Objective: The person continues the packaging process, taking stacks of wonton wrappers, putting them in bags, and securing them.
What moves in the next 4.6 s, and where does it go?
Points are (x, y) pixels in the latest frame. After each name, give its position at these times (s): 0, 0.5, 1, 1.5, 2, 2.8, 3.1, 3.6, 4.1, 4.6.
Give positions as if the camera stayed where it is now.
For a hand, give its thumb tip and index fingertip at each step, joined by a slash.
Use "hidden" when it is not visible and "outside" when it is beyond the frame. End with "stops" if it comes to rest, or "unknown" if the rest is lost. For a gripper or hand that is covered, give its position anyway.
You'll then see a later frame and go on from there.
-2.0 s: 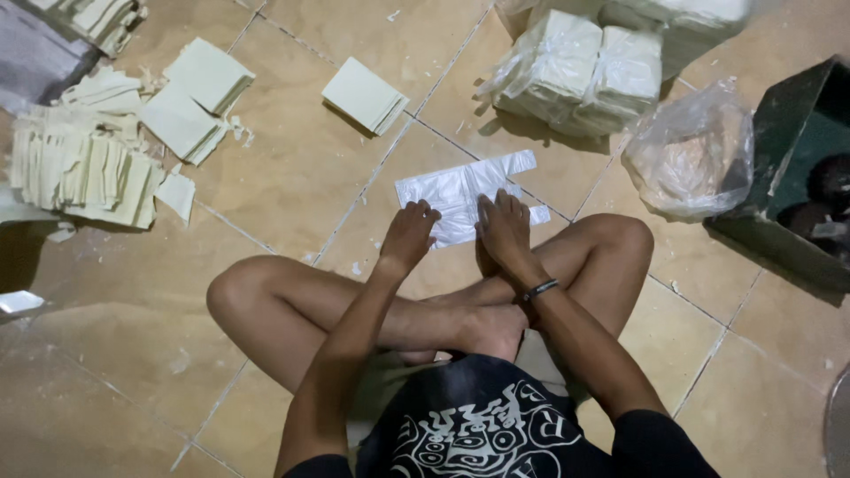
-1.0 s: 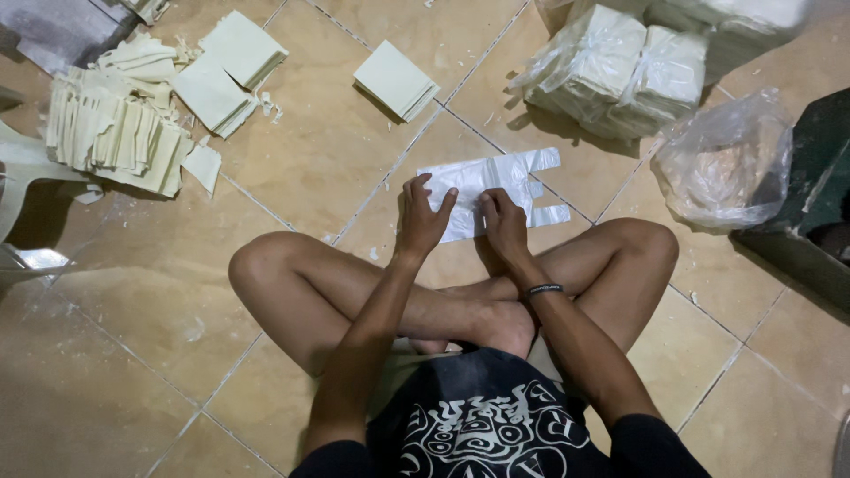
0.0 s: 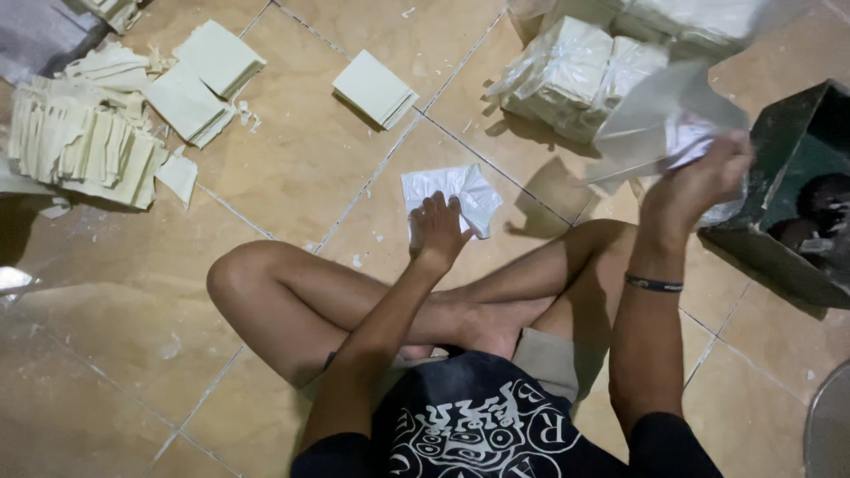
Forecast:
clear plastic bag: (660, 126) (552, 198) (534, 190) (514, 202) (506, 207) (477, 200) (470, 216) (466, 210) (448, 225) (447, 234)
flat stack of plastic bags: (449, 202) (454, 202) (511, 199) stops
left hand: (476, 238)/(451, 206) (514, 214)/(503, 211) (465, 192)/(524, 195) (502, 233)/(503, 224) (485, 230)/(471, 218) (473, 214)/(472, 203) (443, 200)/(452, 232) (449, 202)/(455, 202) (443, 203)/(459, 238) (445, 203)/(452, 238)
right hand: (738, 139)/(728, 139) (625, 193)/(622, 193) (576, 184)/(583, 184) (552, 189)/(547, 184) (544, 185)/(541, 187) (527, 193)/(525, 195) (531, 199)/(520, 212) (509, 202)/(509, 209) (448, 244)/(454, 243) (480, 217)/(476, 229)

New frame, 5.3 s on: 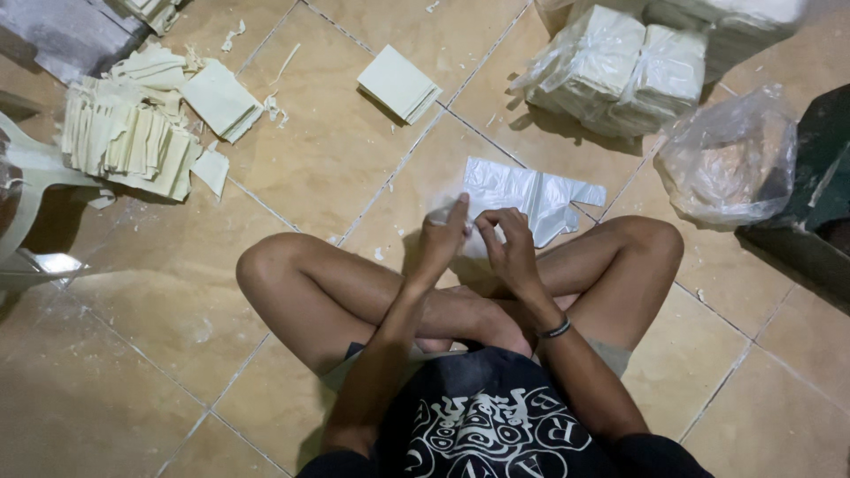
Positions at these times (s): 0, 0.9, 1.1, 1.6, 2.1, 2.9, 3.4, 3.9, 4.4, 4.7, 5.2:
clear plastic bag: (467, 232) (485, 249) (473, 255) (482, 245) (486, 239) (486, 248) (503, 238) (512, 242) (510, 238) (507, 253) (498, 254)
left hand: (467, 205)/(472, 244) (485, 223)/(487, 230) (483, 220)/(471, 240) (486, 231)/(471, 238) (478, 225)/(483, 243) (480, 217)/(482, 232) (511, 251)/(508, 241) (507, 254)/(507, 248) (509, 255)/(510, 247) (505, 248)/(506, 245) (484, 230)/(486, 245)
right hand: (480, 228)/(478, 230) (518, 213)/(505, 231) (476, 249)/(488, 212) (512, 215)/(498, 237) (503, 216)/(497, 229) (504, 235)/(499, 246) (528, 230)/(525, 230) (526, 250)/(548, 228) (515, 251)/(528, 234) (515, 254)/(517, 252) (515, 250)/(514, 259)

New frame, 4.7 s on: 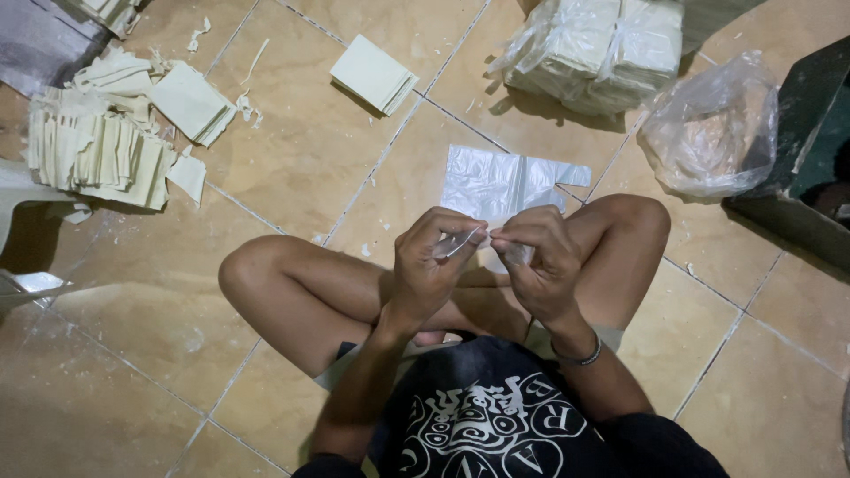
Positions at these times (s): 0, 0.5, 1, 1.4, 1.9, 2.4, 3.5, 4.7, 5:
clear plastic bag: (486, 244) (481, 245) (473, 288) (490, 245) (483, 231) (490, 244) (462, 202) (446, 188) (454, 186)
left hand: (484, 239)/(485, 237) (462, 223)/(466, 238) (474, 231)/(477, 246) (493, 250)/(484, 247) (496, 263)/(479, 241) (492, 264)/(486, 228) (474, 208)/(472, 207) (450, 184)/(421, 170) (408, 192)/(408, 187)
right hand: (495, 245)/(497, 242) (496, 240)/(496, 250) (499, 238)/(498, 249) (502, 242)/(510, 241) (502, 255)/(510, 248) (507, 247)/(503, 247) (480, 204)/(479, 205) (474, 177)/(471, 180) (510, 167)/(505, 171)

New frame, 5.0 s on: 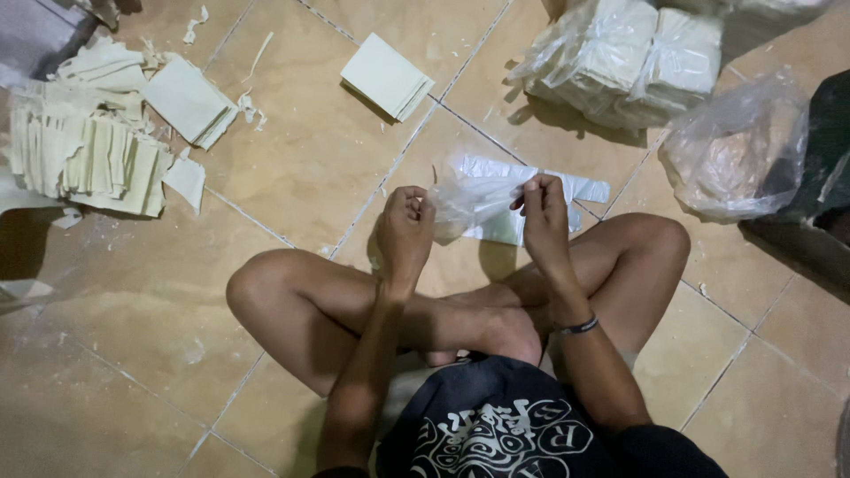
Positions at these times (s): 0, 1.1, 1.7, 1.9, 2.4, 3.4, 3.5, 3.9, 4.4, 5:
clear plastic bag: (471, 202) (477, 206) (463, 217) (467, 215) (461, 183) (445, 190) stops
stack of wonton wrappers: (190, 101) (190, 101) (190, 101) (190, 101) (190, 101) (183, 96) (184, 96) (173, 87) (189, 76) (476, 246)
left hand: (427, 213)/(426, 206) (427, 239)/(427, 230) (428, 230)/(416, 205) (444, 226)/(432, 201) (452, 235)/(454, 224) (215, 105)/(185, 150) (213, 105)/(189, 151) (185, 93)/(188, 123) (198, 80)/(180, 93) (476, 283)/(444, 256)
right hand: (536, 189)/(529, 193) (530, 226)/(518, 195) (490, 241)/(520, 205) (472, 256)/(461, 250) (469, 230)/(462, 215) (465, 251)/(462, 249) (466, 249)/(463, 247) (472, 248)/(468, 246) (477, 245)/(473, 246) (488, 230)/(477, 234)

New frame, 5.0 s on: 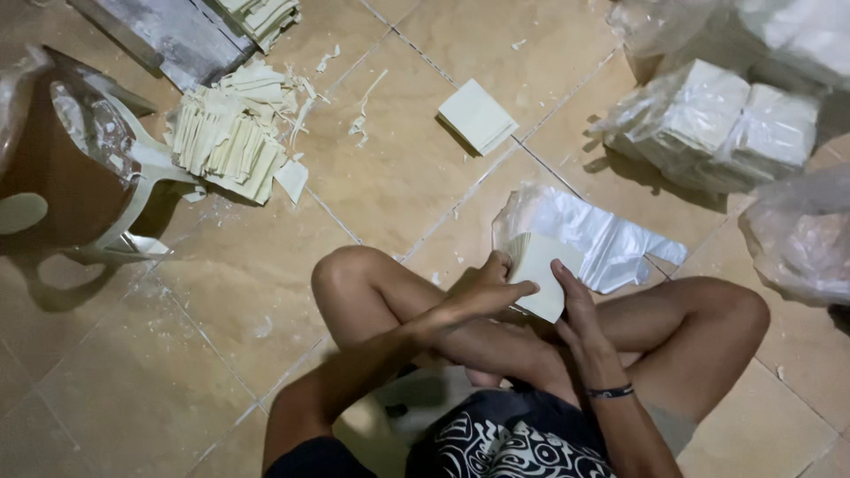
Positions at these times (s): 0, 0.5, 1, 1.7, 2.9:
stack of wonton wrappers: (543, 274) (561, 312) (568, 303) (583, 303) (617, 327)
left hand: (545, 300)/(513, 276) (577, 299)/(530, 268) (569, 290)/(541, 269) (589, 282)/(554, 283) (564, 268)/(543, 264)
right hand: (554, 264)/(542, 268) (543, 297)/(542, 286) (589, 278)/(554, 268) (557, 299)/(564, 273) (590, 330)/(596, 307)

